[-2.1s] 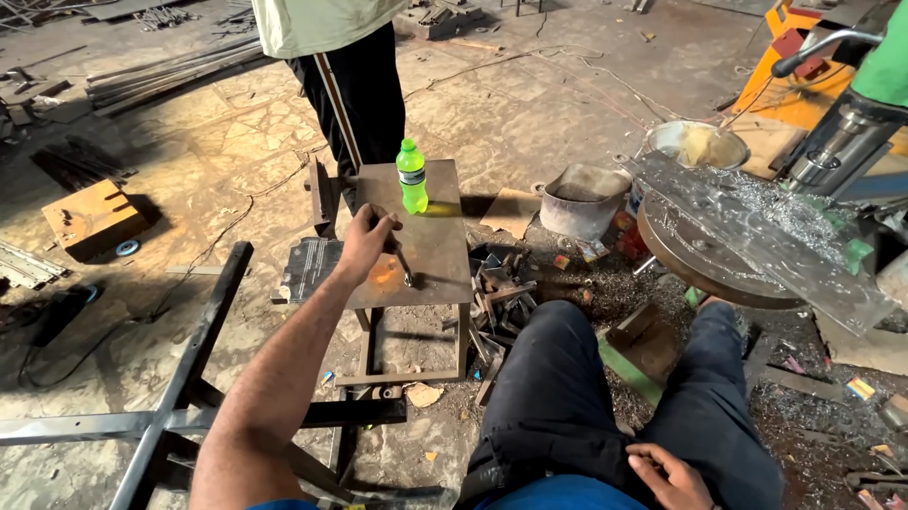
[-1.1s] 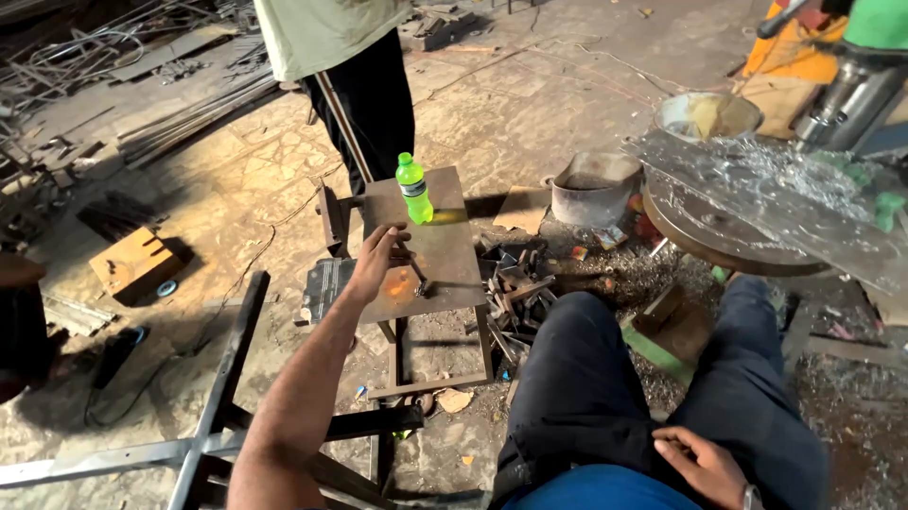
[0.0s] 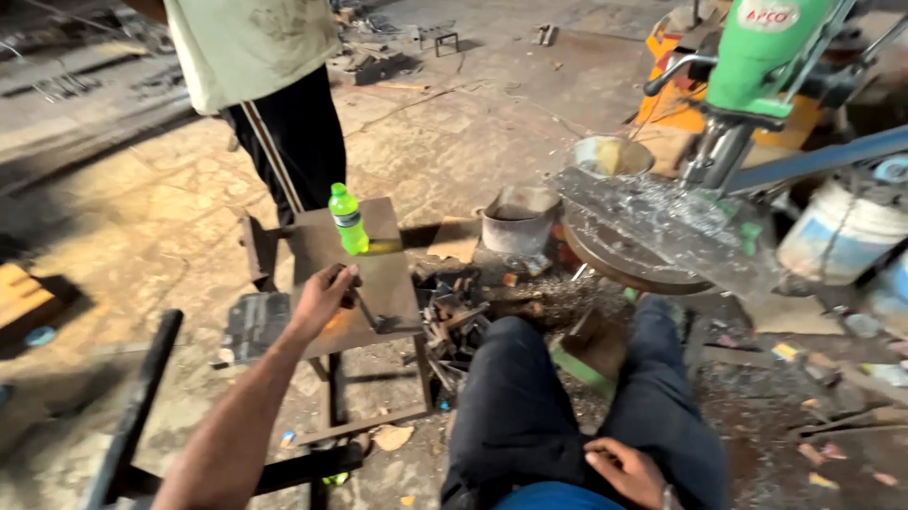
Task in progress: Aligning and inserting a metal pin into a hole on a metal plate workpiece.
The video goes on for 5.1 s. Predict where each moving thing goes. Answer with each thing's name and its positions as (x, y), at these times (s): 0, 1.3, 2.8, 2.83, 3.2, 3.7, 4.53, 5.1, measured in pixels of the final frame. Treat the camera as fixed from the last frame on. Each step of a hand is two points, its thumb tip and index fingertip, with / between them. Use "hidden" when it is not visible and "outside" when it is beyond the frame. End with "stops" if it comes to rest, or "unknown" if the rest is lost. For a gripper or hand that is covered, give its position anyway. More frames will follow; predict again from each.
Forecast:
dark metal pin tool: (359, 305) (356, 295) (349, 298) (348, 299) (343, 302) (341, 302) (342, 298) (351, 291)
left hand: (351, 268)/(356, 281) (352, 259)/(356, 272) (339, 254)/(342, 273) (338, 255)/(342, 274) (335, 257)/(338, 274) (324, 253)/(334, 259) (329, 257)/(336, 258) (337, 254)/(342, 260)
right hand: (590, 454)/(587, 447) (592, 445)/(587, 439) (601, 438)/(595, 436) (601, 438)/(596, 436) (599, 451)/(595, 442) stops

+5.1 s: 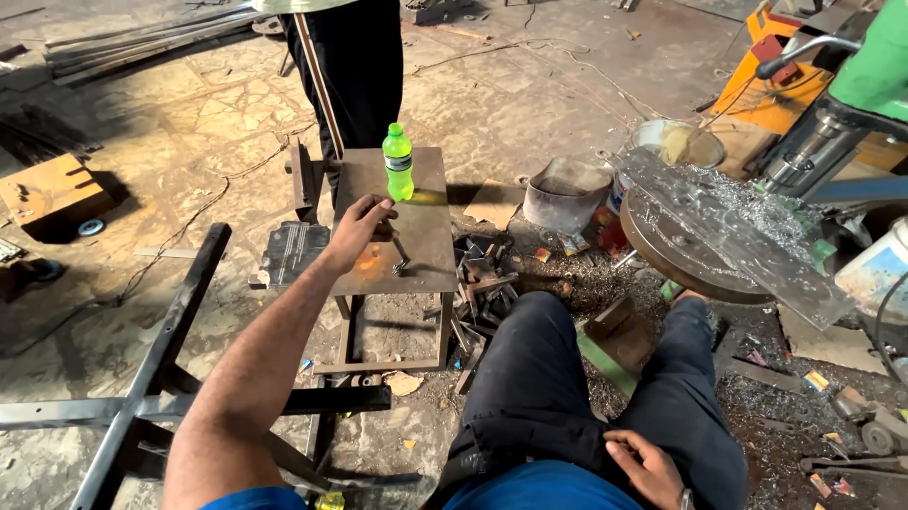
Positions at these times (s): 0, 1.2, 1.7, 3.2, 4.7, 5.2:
left hand: (387, 202)/(390, 208) (394, 213)/(385, 215) (401, 227)/(401, 225) (403, 223)/(403, 231) (404, 234)/(403, 237) (397, 240)/(401, 237)

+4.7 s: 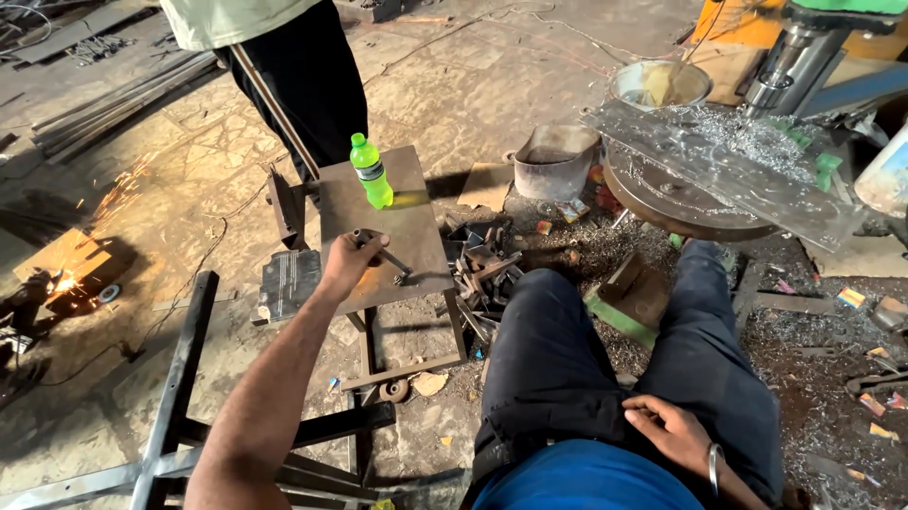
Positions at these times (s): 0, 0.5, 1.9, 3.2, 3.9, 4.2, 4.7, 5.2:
dark metal pin tool: (387, 256) (386, 257) (376, 254) (356, 242) (354, 245) (359, 244) (352, 241) (337, 243)
left hand: (385, 238)/(386, 241) (379, 245)/(383, 241) (379, 238)/(375, 238) (365, 224)/(355, 234) (360, 224)/(350, 232) (374, 239)/(360, 242) (341, 197)/(358, 207) (354, 198)/(345, 209)
right hand: (628, 414)/(626, 403) (628, 415)/(626, 403) (639, 408)/(635, 400) (733, 342)/(679, 338) (643, 385)/(639, 379) (643, 387)/(637, 379) (649, 385)/(640, 379) (642, 390)/(637, 385)

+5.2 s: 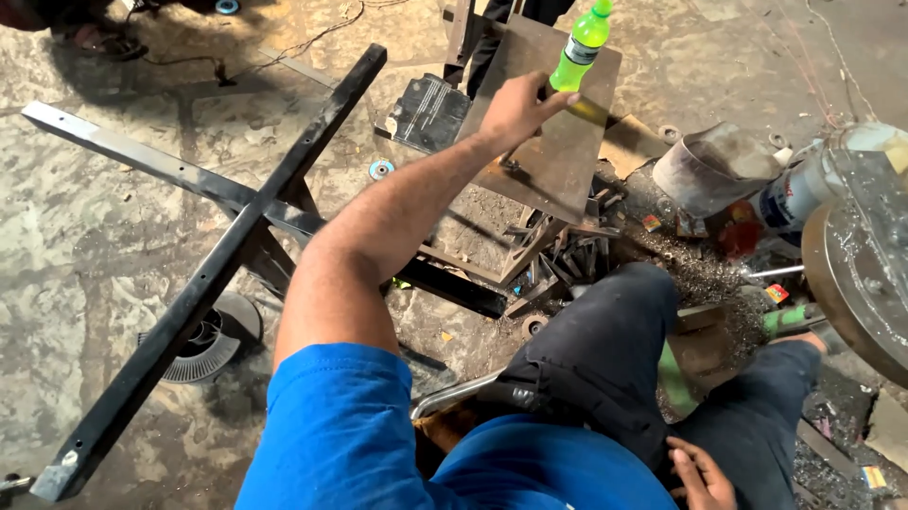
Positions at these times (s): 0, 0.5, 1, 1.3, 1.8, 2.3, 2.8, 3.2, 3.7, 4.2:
dark metal pin tool: (521, 130) (536, 135) (523, 138) (538, 134) (551, 145) (539, 144) (534, 158) (529, 162) (539, 149) (553, 144)
left hand: (576, 97)/(549, 101) (567, 78)/(564, 101) (567, 93)/(541, 105) (563, 123)/(550, 126) (574, 104)/(561, 119) (557, 126)/(538, 127) (540, 172)/(521, 175) (537, 180)/(527, 177) (563, 141)/(544, 140) (581, 107)/(571, 119)
right hand: (677, 449)/(671, 440) (685, 452)/(677, 438) (676, 457)/(672, 446) (682, 455)/(678, 443) (682, 446)/(679, 440) (690, 444)/(686, 432) (672, 451)/(667, 439) (688, 448)/(684, 435) (661, 457)/(659, 446) (680, 446)/(677, 437)

